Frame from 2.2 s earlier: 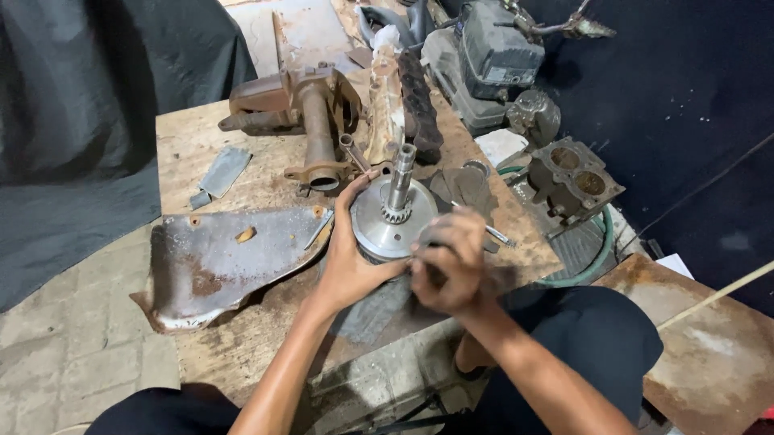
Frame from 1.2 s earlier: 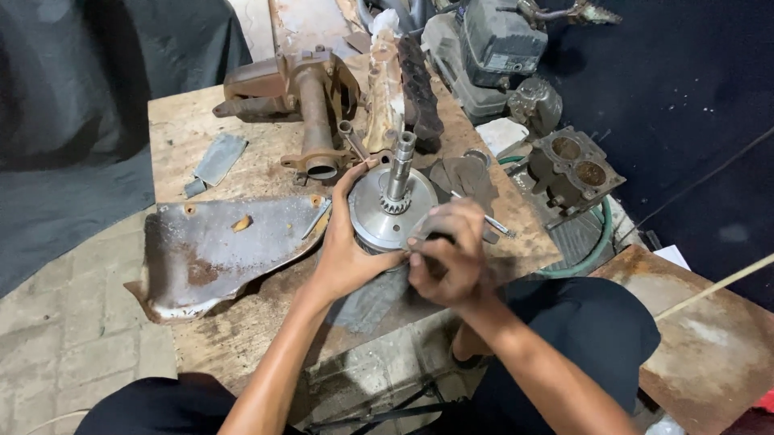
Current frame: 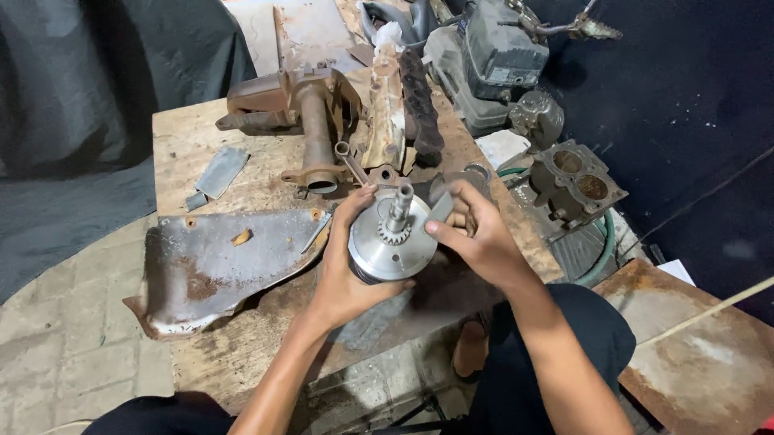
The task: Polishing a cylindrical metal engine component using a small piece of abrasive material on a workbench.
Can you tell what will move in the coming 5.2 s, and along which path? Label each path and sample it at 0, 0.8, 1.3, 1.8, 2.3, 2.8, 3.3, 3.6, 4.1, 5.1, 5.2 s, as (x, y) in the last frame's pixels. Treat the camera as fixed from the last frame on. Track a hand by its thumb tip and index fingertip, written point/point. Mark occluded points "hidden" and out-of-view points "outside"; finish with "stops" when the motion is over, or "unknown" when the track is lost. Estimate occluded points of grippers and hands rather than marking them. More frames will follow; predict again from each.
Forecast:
small folded grey sandpaper piece: (440, 209) (446, 247) (437, 235) (434, 217) (447, 213) (423, 232) (445, 217) (442, 220) (434, 226) (447, 222) (426, 235)
right hand: (427, 226)/(438, 202) (444, 225)/(444, 247) (425, 246)/(424, 240) (424, 237)/(423, 225) (432, 242)/(442, 226) (404, 254)/(413, 238) (426, 240)/(441, 223) (420, 248)/(441, 236) (416, 247)/(426, 244) (431, 248)/(444, 239) (406, 249)/(423, 251)

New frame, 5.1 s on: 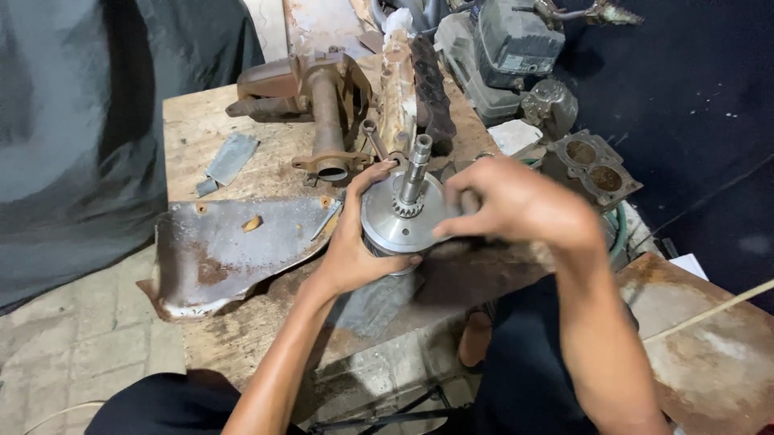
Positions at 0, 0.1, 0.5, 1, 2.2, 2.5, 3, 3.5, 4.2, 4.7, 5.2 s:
small folded grey sandpaper piece: (460, 208) (439, 221) (449, 218) (458, 217) (449, 207) (440, 210) (464, 203) (444, 216) (443, 220) (462, 207) (441, 218)
right hand: (443, 233)/(457, 225) (418, 234)/(435, 237) (432, 232)/(448, 246) (432, 233)/(450, 228) (430, 232)/(440, 215) (417, 236)/(434, 223) (445, 226)/(462, 216) (420, 239)/(445, 236) (417, 241)/(441, 237) (439, 228)/(459, 220) (414, 237)/(438, 225)

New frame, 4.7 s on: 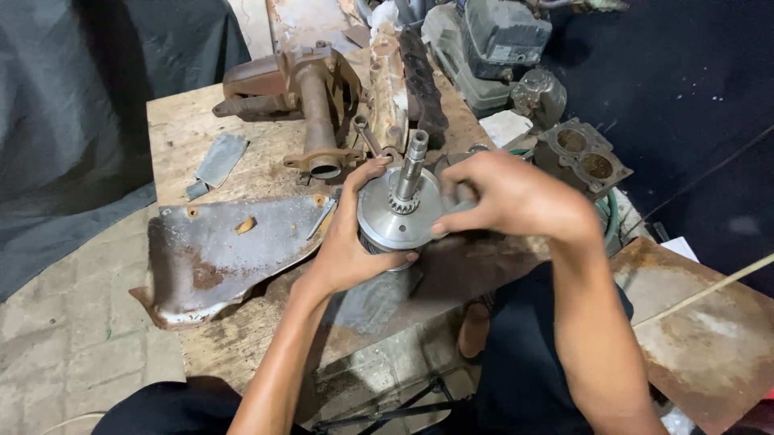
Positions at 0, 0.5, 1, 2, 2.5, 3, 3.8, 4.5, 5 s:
small folded grey sandpaper piece: (456, 201) (436, 212) (449, 202) (433, 213) (459, 198) (441, 210) (438, 210) (432, 216) (453, 200)
right hand: (434, 223)/(453, 214) (410, 233)/(433, 219) (426, 228)/(445, 215) (409, 238)/(436, 225) (435, 219)/(460, 209) (408, 236)/(431, 220) (412, 240)/(428, 220) (409, 235)/(420, 199) (425, 231)/(442, 184)

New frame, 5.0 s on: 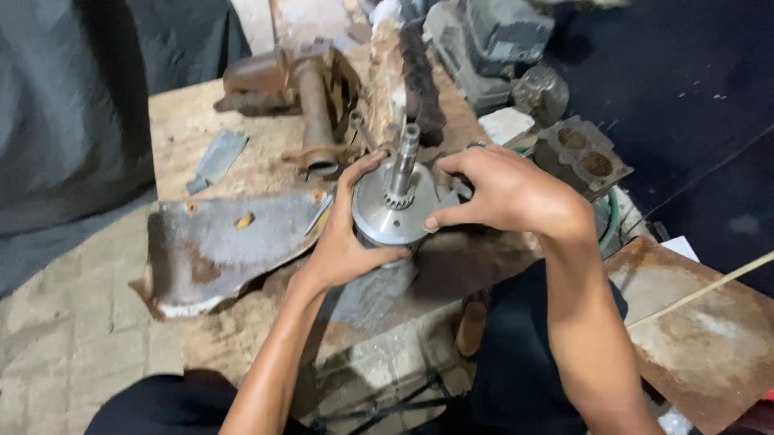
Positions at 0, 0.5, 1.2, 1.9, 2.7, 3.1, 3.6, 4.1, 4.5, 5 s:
small folded grey sandpaper piece: (449, 195) (432, 203) (430, 208) (449, 196) (435, 209) (433, 207) (450, 195) (432, 207) (439, 203) (449, 196)
right hand: (420, 225)/(439, 179) (409, 236)/(419, 203) (409, 232)/(420, 200) (420, 225)/(430, 191) (415, 233)/(421, 189) (415, 239)/(421, 205) (428, 223)/(434, 181) (416, 229)/(421, 181) (418, 241)/(427, 192) (431, 226)/(442, 198)

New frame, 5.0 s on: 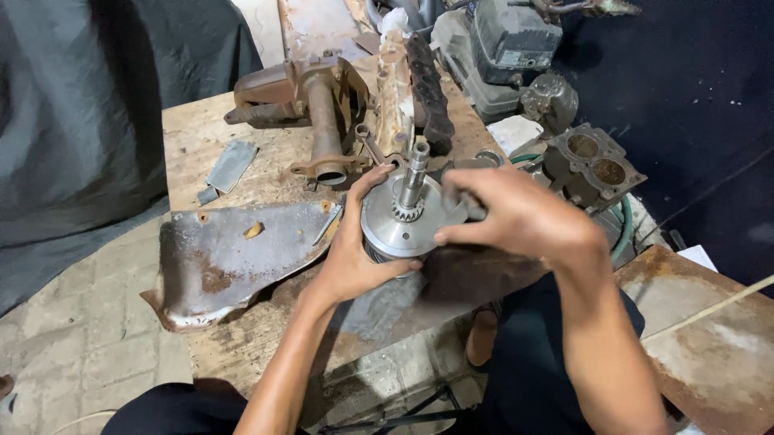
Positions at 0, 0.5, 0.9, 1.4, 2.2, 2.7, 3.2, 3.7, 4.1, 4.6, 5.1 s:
small folded grey sandpaper piece: (457, 208) (439, 219) (442, 217) (460, 210) (446, 213) (440, 219) (458, 210) (433, 222) (435, 222) (457, 212) (448, 216)
right hand: (438, 238)/(450, 209) (423, 247)/(428, 190) (418, 256)/(425, 197) (434, 243)/(442, 206) (413, 245)/(421, 191) (421, 249)/(422, 188) (422, 230)/(447, 214) (413, 251)/(439, 223) (410, 250)/(440, 215) (430, 247)/(452, 222) (406, 261)/(440, 207)

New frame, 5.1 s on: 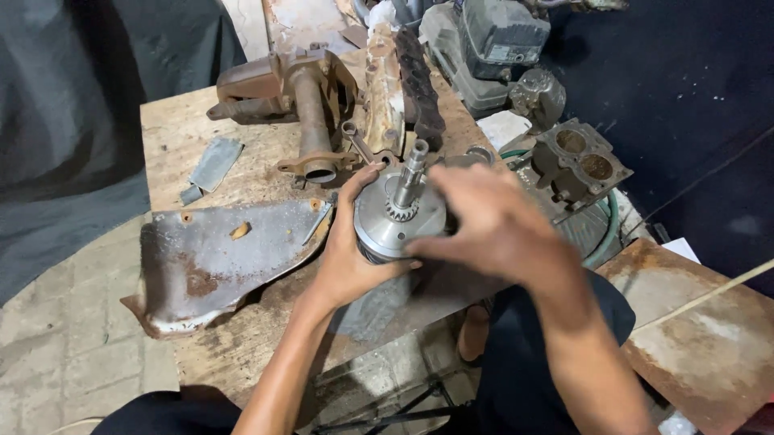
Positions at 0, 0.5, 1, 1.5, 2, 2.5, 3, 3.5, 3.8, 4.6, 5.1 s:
small folded grey sandpaper piece: (443, 215) (442, 215) (454, 201) (441, 217) (441, 210) (449, 216) (427, 230) (443, 224) (426, 230) (447, 222) (452, 220)
right hand: (401, 261)/(434, 206) (406, 256)/(428, 202) (428, 240)/(439, 196) (405, 259)/(419, 194) (405, 249)/(423, 193) (417, 244)/(437, 215) (416, 239)/(471, 248) (415, 240)/(459, 251) (404, 244)/(448, 254) (413, 240)/(457, 248) (413, 242)/(454, 246)

